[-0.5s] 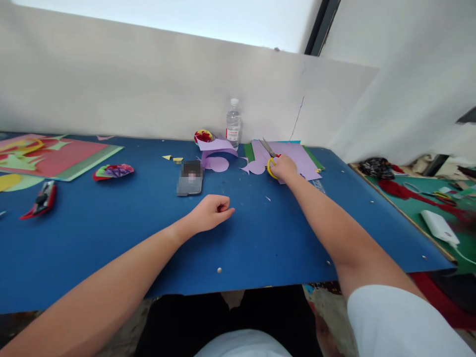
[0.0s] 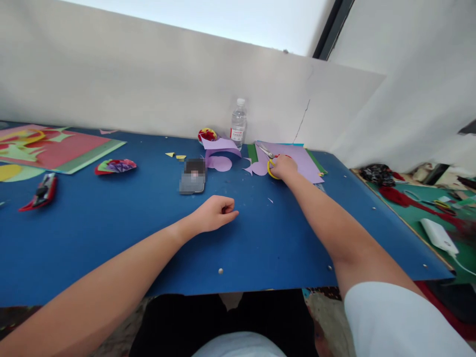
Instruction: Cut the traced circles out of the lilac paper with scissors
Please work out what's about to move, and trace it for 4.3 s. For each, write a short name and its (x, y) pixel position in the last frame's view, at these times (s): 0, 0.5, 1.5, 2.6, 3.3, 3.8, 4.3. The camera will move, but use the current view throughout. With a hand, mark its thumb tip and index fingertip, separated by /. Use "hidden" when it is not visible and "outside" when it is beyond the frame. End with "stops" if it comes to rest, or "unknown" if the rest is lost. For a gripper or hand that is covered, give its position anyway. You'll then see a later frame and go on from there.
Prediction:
scissors with red and yellow handles: (274, 160) (272, 159) hidden (287, 216) (265, 216) (250, 219) (250, 219)
lilac sheet with traced circles: (299, 163) (299, 163) hidden (269, 243) (238, 249) (237, 256) (237, 256)
left hand: (236, 213)/(221, 213) (236, 213)/(222, 214) (237, 215)/(224, 215) (239, 204)/(236, 202) (193, 230)/(207, 215) (222, 208)/(218, 208) (224, 211)/(222, 211)

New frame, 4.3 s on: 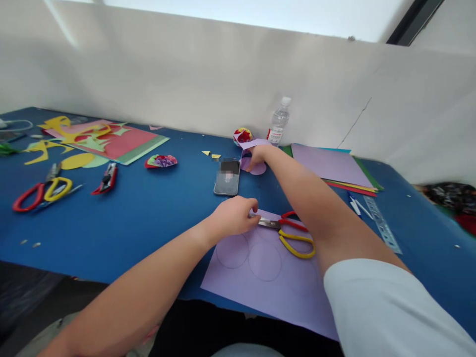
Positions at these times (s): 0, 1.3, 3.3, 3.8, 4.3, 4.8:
left hand: (257, 216)/(254, 215) (258, 216)/(255, 213) (258, 217)/(257, 213) (259, 217)/(257, 213) (259, 218)/(257, 213) (261, 199)/(255, 184)
right hand: (247, 172)/(243, 154) (247, 171)/(247, 157) (252, 172)/(253, 160) (256, 172)/(255, 159) (252, 172)/(254, 165) (260, 175)/(259, 162)

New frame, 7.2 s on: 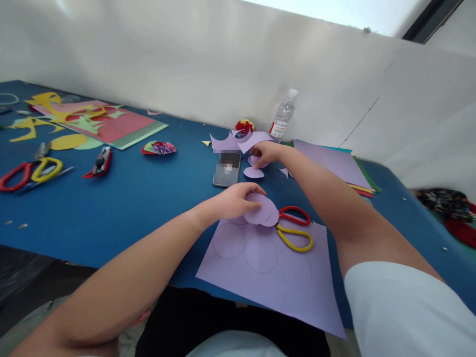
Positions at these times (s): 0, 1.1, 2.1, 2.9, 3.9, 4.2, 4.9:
left hand: (261, 206)/(264, 197) (261, 205)/(263, 197) (261, 203)/(263, 195) (261, 204)/(264, 197) (261, 205)/(264, 197) (261, 205)/(263, 196) (264, 210)/(255, 208)

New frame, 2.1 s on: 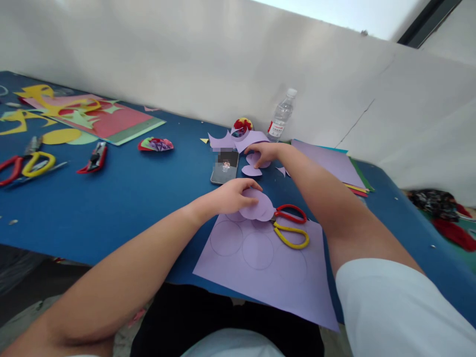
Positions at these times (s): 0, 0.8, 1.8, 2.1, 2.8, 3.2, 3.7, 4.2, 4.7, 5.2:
bunch of lilac paper circles: (257, 205) (256, 207) (257, 208) (256, 207) (254, 211) (245, 178) (255, 185) (258, 191) (261, 196) (255, 187)
lilac paper circle: hidden hidden hidden hidden hidden hidden hidden (303, 172) (296, 170) (292, 168)
left hand: (258, 201)/(260, 193) (258, 202)/(261, 195) (258, 203)/(261, 195) (258, 203)/(261, 194) (261, 208)/(252, 206) (250, 170)/(248, 171) (250, 165)/(268, 172) unknown

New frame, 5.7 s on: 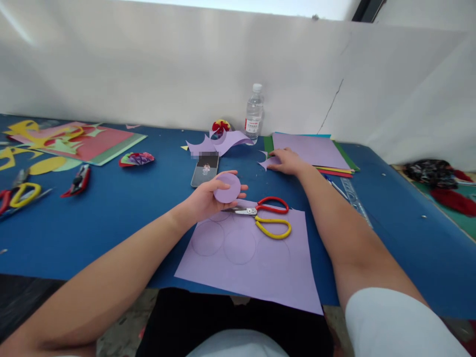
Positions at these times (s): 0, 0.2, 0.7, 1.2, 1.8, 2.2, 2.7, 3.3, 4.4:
bunch of lilac paper circles: (227, 187) (227, 187) (225, 188) (226, 188) (220, 195) (223, 192) (247, 181) (298, 174) (298, 174)
lilac paper circle: (273, 162) (273, 161) (245, 169) hidden hidden hidden hidden hidden hidden
left hand: (232, 187)/(237, 174) (233, 187)/(238, 175) (227, 174)/(237, 175) (225, 170)/(235, 174) unknown
right hand: (268, 167)/(268, 157) (268, 167)/(268, 156) (240, 167)/(236, 159) (226, 177)/(216, 172) (214, 207)/(201, 180) (217, 202)/(215, 190) (257, 177)/(254, 173) (271, 209)/(273, 203) (264, 231)/(255, 208)

